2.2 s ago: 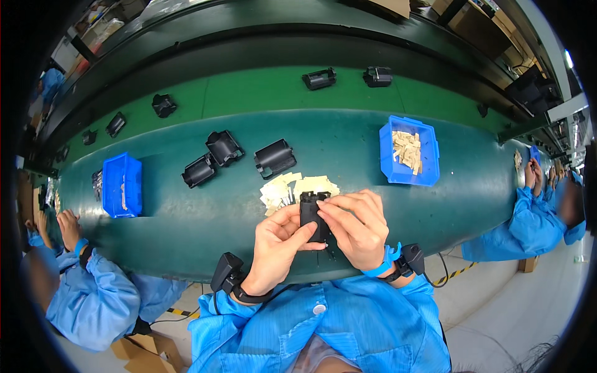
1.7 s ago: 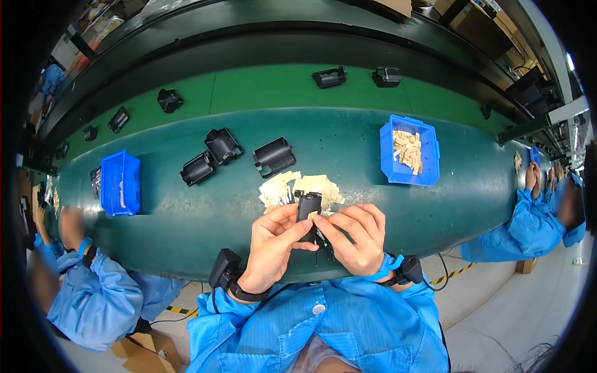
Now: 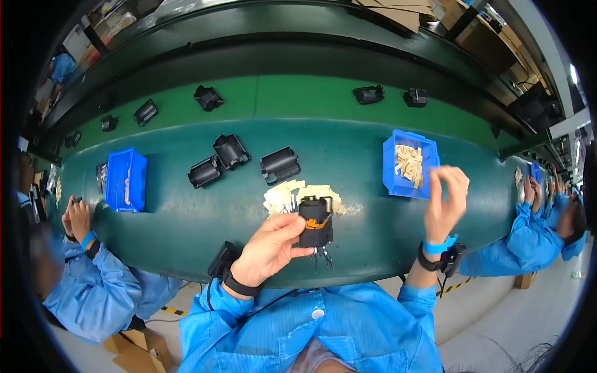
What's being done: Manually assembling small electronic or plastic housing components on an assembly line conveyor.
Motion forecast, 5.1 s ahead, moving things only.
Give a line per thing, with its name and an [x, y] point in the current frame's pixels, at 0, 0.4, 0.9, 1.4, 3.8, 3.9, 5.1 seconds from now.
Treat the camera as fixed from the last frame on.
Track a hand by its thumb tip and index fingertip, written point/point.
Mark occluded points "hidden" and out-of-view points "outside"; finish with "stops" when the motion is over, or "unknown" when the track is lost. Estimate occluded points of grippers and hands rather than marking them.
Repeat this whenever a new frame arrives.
black plastic housing: [315, 222] [324, 217] [321, 218] [325, 222] [327, 229] [327, 229] [323, 225]
left hand: [302, 219]/[310, 216] [309, 230]/[308, 225] [307, 232]/[298, 212] [303, 232]/[303, 215] [307, 234]/[310, 221] [307, 233]/[310, 221] [305, 233]/[305, 213]
right hand: [430, 181]/[432, 173] [324, 247]/[325, 213] [320, 244]/[324, 215] [333, 244]/[331, 211] [333, 248]/[334, 220] [333, 248]/[334, 220] [330, 246]/[328, 216]

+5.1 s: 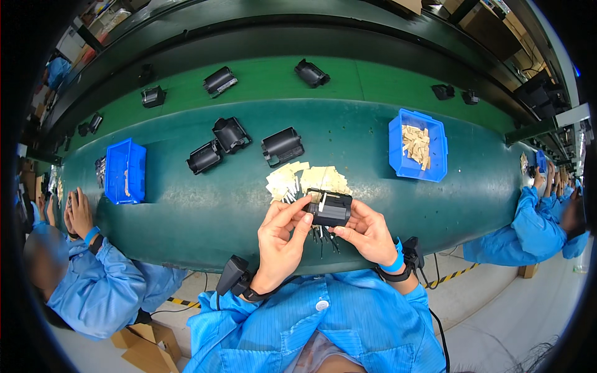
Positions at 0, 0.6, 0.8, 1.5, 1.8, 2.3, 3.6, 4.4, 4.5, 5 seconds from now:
black plastic housing: [328, 208] [327, 207] [326, 207] [329, 207] [326, 209] [324, 213] [283, 201] [274, 200] stops
left hand: [309, 217]/[309, 196] [310, 217]/[308, 194] [310, 219]/[308, 194] [311, 229]/[310, 202] [311, 228]/[310, 203] [316, 233]/[319, 210] [286, 206]/[289, 190] [283, 206]/[284, 188] [283, 205]/[285, 188] [285, 202]/[286, 183]
right hand: [336, 230]/[333, 199] [337, 225]/[332, 199] [336, 223]/[331, 197] [332, 225]/[337, 184] [343, 216]/[351, 196] [336, 217]/[338, 213] [322, 220]/[320, 174] [317, 218]/[315, 172] [319, 218]/[316, 171] [320, 213]/[318, 171]

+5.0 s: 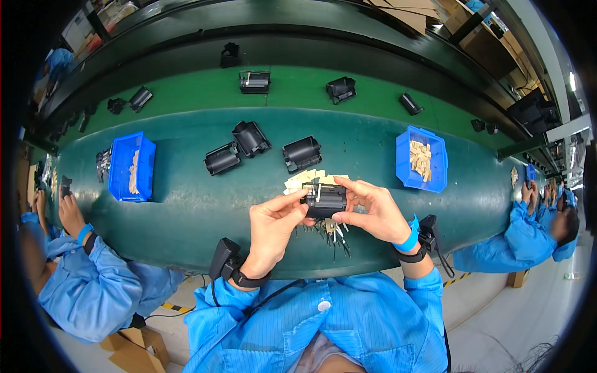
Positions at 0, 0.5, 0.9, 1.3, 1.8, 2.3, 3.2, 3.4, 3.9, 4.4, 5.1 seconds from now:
black plastic housing: [325, 200] [328, 190] [364, 98] [322, 80] [446, 113] stops
black plastic housing: [340, 90] [340, 90] [340, 90] [340, 90] [367, 84] [349, 142] [346, 159] stops
adhesive flex circuit with wire: hidden hidden hidden hidden hidden hidden hidden hidden [342, 182] [354, 178] [345, 203]
left hand: [305, 206]/[306, 187] [310, 204]/[304, 173] [318, 181]/[291, 142] [296, 177]/[296, 162] [304, 179]/[304, 165] [299, 180]/[303, 167] [328, 215]/[332, 206] [328, 216]/[332, 207] [328, 220]/[333, 209] [325, 218]/[329, 209] [335, 207]/[337, 201]
right hand: [337, 217]/[336, 178] [341, 195]/[334, 169] [351, 130]/[361, 100] [329, 102]/[329, 78] [360, 97]/[368, 79] [363, 136]/[358, 128] [339, 193]/[341, 183] [338, 196]/[340, 182] [346, 188]/[346, 185] [366, 180]/[363, 178] [356, 205]/[356, 198]

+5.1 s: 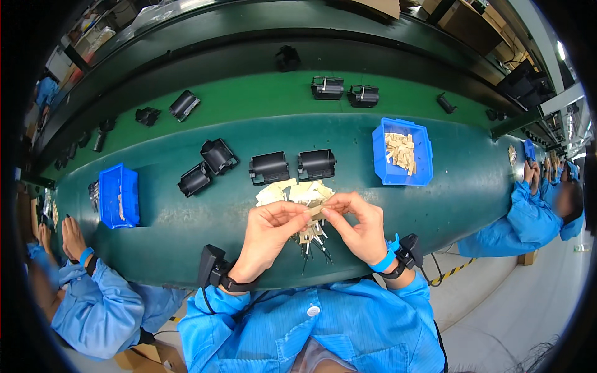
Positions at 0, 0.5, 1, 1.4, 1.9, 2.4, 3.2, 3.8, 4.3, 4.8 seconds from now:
black plastic housing: [316, 164] [316, 164] [316, 164] [316, 164] [328, 150] [304, 211] [305, 217] [305, 218] [307, 220] [310, 222]
adhesive flex circuit with wire: [315, 212] [318, 218] [318, 220] [337, 210] [360, 207] [316, 227] [314, 232] [314, 233] stops
left hand: [306, 217]/[308, 210] [312, 220]/[313, 215] [302, 245]/[312, 228] [313, 234]/[323, 219] [318, 154]/[317, 158] [294, 225]/[298, 204] [312, 243]/[292, 202] [312, 242]/[294, 205] [311, 242]/[297, 208] [314, 245]/[301, 210]
right hand: [327, 213]/[327, 205] [325, 221]/[325, 213] [330, 228]/[330, 225] [343, 214]/[341, 212] [363, 212]/[361, 207] [323, 235]/[320, 232] [320, 238]/[323, 236] [321, 240]/[323, 237] [326, 235]/[335, 222] [328, 230]/[333, 224]

